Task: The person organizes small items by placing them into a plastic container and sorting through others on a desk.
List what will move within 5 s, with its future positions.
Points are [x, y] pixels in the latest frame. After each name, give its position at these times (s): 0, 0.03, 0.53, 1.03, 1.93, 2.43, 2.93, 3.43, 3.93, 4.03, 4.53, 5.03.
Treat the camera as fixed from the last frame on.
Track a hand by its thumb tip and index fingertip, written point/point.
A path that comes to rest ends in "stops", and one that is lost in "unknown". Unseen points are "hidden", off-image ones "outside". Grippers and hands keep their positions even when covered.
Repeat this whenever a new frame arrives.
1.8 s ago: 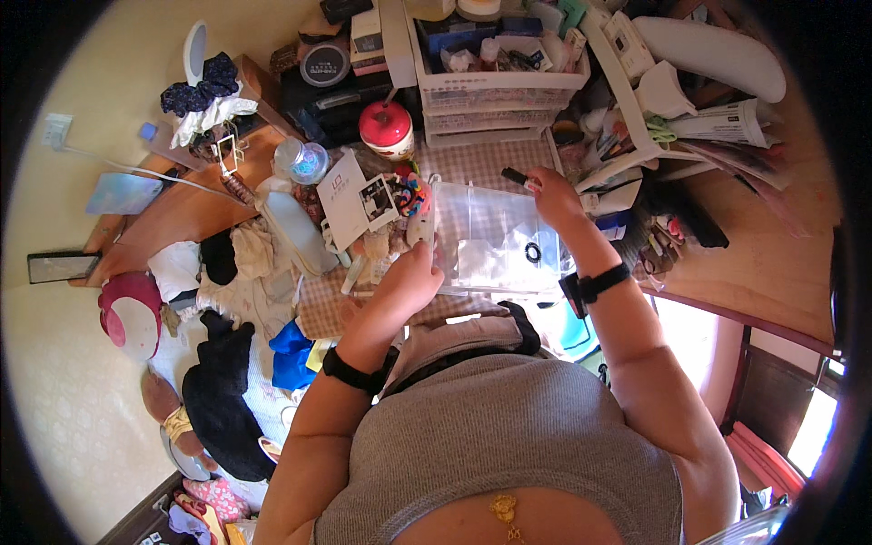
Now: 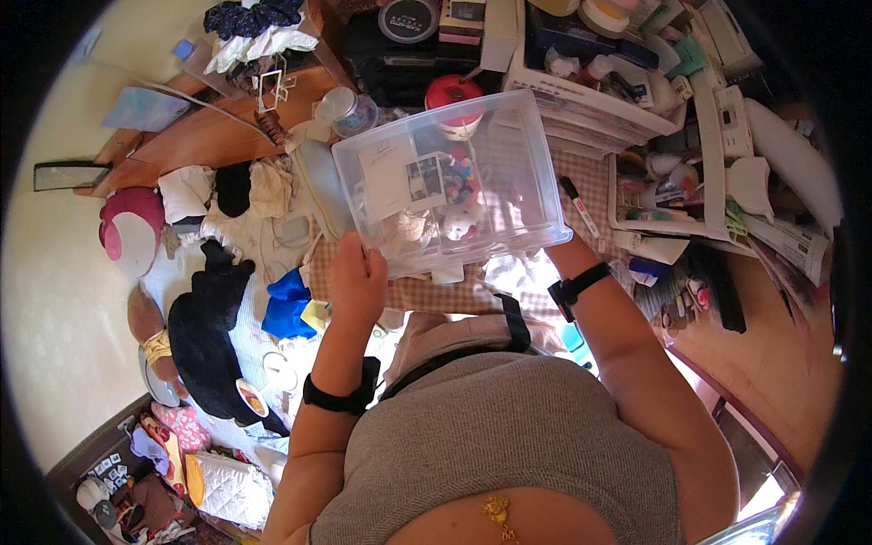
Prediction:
clear plastic drawer bin: [450, 184] [451, 183] [454, 171] [493, 199] [534, 220] [554, 227] [554, 227] [558, 228] [562, 217] [567, 218] [548, 201] [521, 249]
gray wiping cloth: hidden hidden hidden hidden hidden hidden hidden hidden hidden hidden [594, 263] [672, 305]
small white round item: hidden hidden hidden hidden [582, 135] [567, 166] hidden hidden hidden hidden hidden hidden
organizer drawer filled with small items: [579, 138] [579, 138] [579, 138] [579, 138] [579, 138] [598, 137] [575, 141] stops
left hand: [373, 250]/[366, 251] [372, 250]/[365, 251] [391, 243]/[383, 245] [409, 246]/[399, 239] [499, 227]/[486, 220] [525, 145]/[540, 120] [539, 177]/[546, 158] [539, 178]/[548, 139] [499, 234]/[488, 184] [503, 241]/[503, 198] [473, 245]/[454, 190] [463, 298]/[438, 260]
right hand: [508, 185]/[506, 176] [508, 185]/[505, 176] [492, 171]/[486, 169] [588, 195]/[587, 188] [582, 140]/[581, 141] [570, 171]/[569, 168] [606, 158]/[612, 144] [606, 248]/[618, 238] [609, 272]/[619, 266] [622, 276]/[623, 269] [601, 276]/[608, 256] [627, 347]/[669, 330]

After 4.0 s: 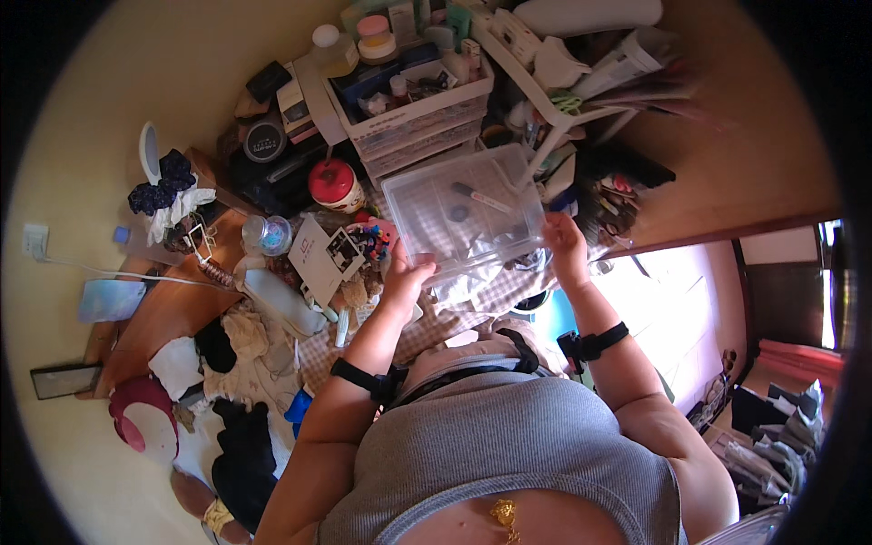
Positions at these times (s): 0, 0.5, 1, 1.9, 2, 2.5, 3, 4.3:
clear plastic drawer bin: [465, 213] [426, 209] [416, 253] [415, 289] [413, 288] [371, 325] [387, 321] [374, 339]
gray wiping cloth: hidden [521, 234] [472, 188] [296, 362] [304, 363] [455, 199] [361, 277] [415, 243]
left hand: [431, 265]/[412, 233] [389, 275]/[356, 246] [401, 316]/[356, 296] [345, 345]/[301, 311] [345, 355]/[300, 324] [374, 364]/[238, 319] [392, 321]/[355, 283] [335, 346]/[256, 321]
right hand: [544, 225]/[542, 219] [534, 239]/[528, 220] [502, 250]/[483, 204] [365, 381]/[304, 391] [382, 373]/[324, 382] [489, 227]/[452, 206] [408, 312]/[379, 311] [434, 246]/[406, 226]

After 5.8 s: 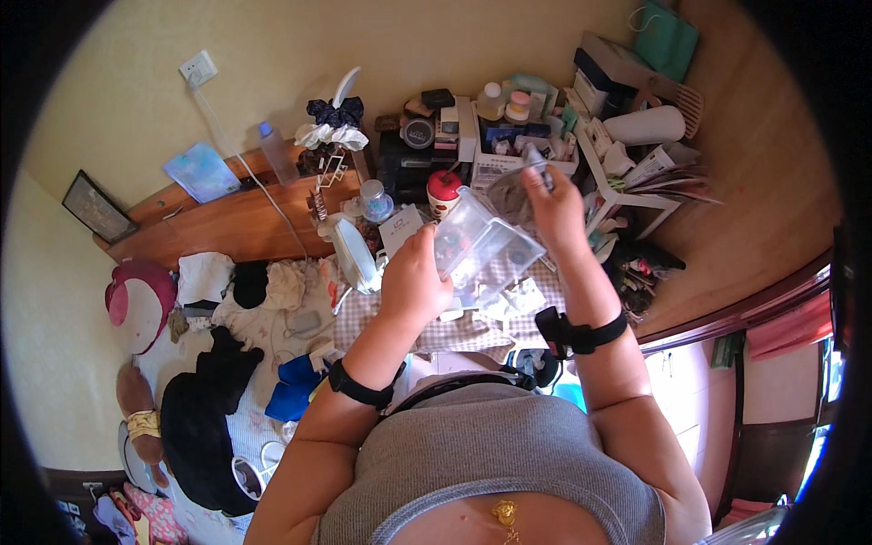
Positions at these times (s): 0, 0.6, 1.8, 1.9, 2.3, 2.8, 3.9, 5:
clear plastic drawer bin: [480, 249] [443, 253] [445, 248] [434, 255] [470, 252] [478, 261] [473, 248] [463, 252]
gray wiping cloth: [522, 184] [463, 212] [465, 228] [469, 236] [489, 223] [515, 226] [545, 228] [486, 225]
left hand: [439, 273]/[432, 233] [428, 249]/[412, 222] [406, 239]/[397, 213] [407, 243]/[400, 217] [434, 264]/[424, 202] [420, 271]/[419, 248] [413, 273]/[416, 238] [458, 249]/[456, 217]
right hand: [521, 176]/[528, 175] [481, 245]/[471, 218] [466, 271]/[468, 223] [477, 279]/[477, 245] [505, 252]/[495, 233] [515, 266]/[519, 222] [555, 210]/[541, 203] [499, 229]/[493, 200]

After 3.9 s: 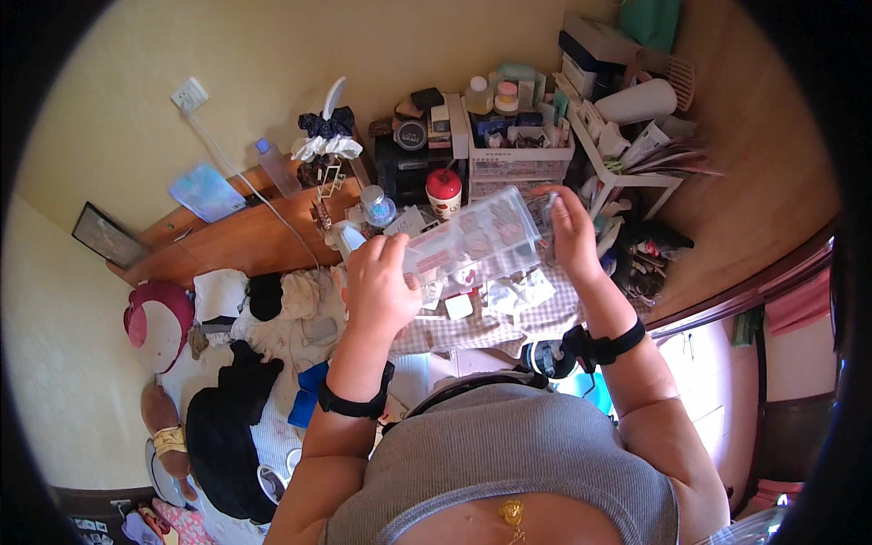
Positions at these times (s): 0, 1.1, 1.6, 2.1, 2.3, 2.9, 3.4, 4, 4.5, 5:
clear plastic drawer bin: [470, 245] [460, 250] [439, 251] [458, 246] [472, 236] [453, 233] [426, 234] [425, 197] [436, 241] [418, 203]
gray wiping cloth: [542, 218] [477, 222] [451, 205] [459, 212] [434, 203] [523, 203] [482, 210] [412, 214] [498, 177] [416, 261]
left hand: [413, 275]/[411, 240] [455, 247]/[449, 216] [423, 253]/[404, 219] [424, 244]/[415, 212] [426, 239]/[415, 209] [416, 248]/[389, 207] [393, 225]/[412, 208] [358, 233]/[400, 213] [356, 254]/[399, 271] [329, 224]/[382, 204]
right hand: [550, 199]/[536, 193] [491, 224]/[482, 196] [475, 245]/[457, 219] [477, 251]/[453, 218] [452, 257]/[428, 216] [510, 213]/[509, 175] [498, 261]/[483, 222] [425, 278]/[393, 238] [508, 185]/[503, 161] [450, 302]/[412, 296]

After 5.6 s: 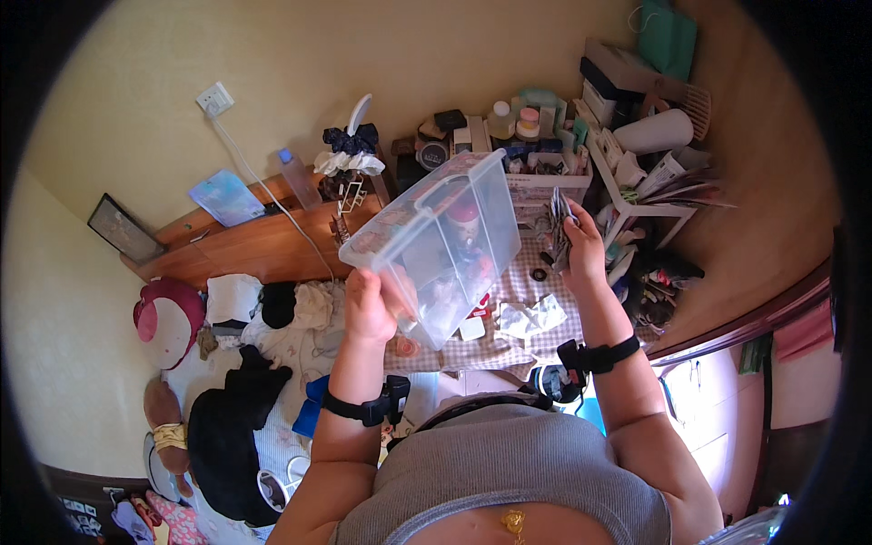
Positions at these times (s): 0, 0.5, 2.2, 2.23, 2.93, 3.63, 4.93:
clear plastic drawer bin: [439, 245] [469, 232] [492, 232] [492, 237] [512, 264] [472, 245] [507, 201]
gray wiping cloth: [559, 226] [513, 205] [537, 232] [541, 232] [496, 244] [450, 313] [489, 259]
left hand: [359, 276]/[400, 280] [482, 318]/[477, 299] [470, 278]/[411, 215] [455, 270]/[406, 215] [491, 281]/[474, 226] [438, 217]/[409, 185] [486, 281]/[460, 244]
right hand: [567, 217]/[560, 199] [516, 242]/[504, 222] [550, 238]/[536, 215] [547, 239]/[532, 215] [498, 238]/[490, 204] [456, 345]/[453, 305] [482, 296]/[478, 273]

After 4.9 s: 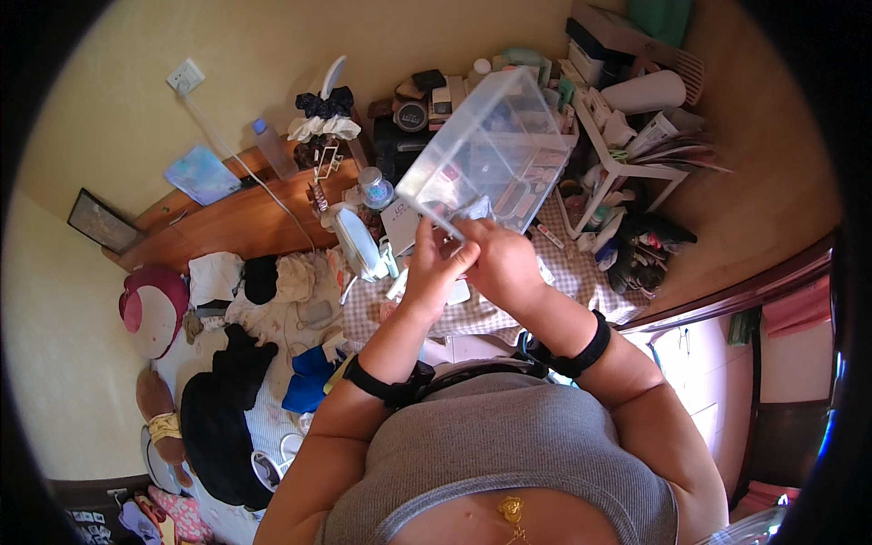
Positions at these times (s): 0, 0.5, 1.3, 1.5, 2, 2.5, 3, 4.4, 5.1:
clear plastic drawer bin: [490, 157] [476, 204] [483, 192] [453, 184] [434, 174] [465, 189] [491, 212] [476, 210] [482, 199]
gray wiping cloth: [473, 218] [445, 252] [440, 222] [464, 226] [444, 218] [455, 228] [447, 231] [450, 267] [452, 276]
left hand: [470, 240]/[441, 203] [412, 214]/[416, 221] [405, 217]/[439, 213] [362, 207]/[398, 216] [427, 221]/[444, 218] [443, 252]/[446, 228] [458, 270]/[442, 214] [408, 230]/[424, 200] [408, 204]/[431, 190]
right hand: [466, 256]/[461, 232] [475, 280]/[457, 272] [459, 269]/[439, 248] [482, 267]/[462, 250] [465, 275]/[448, 254] [467, 259]/[451, 229] [462, 241]/[431, 210] [477, 266]/[449, 253] [467, 282]/[448, 270]

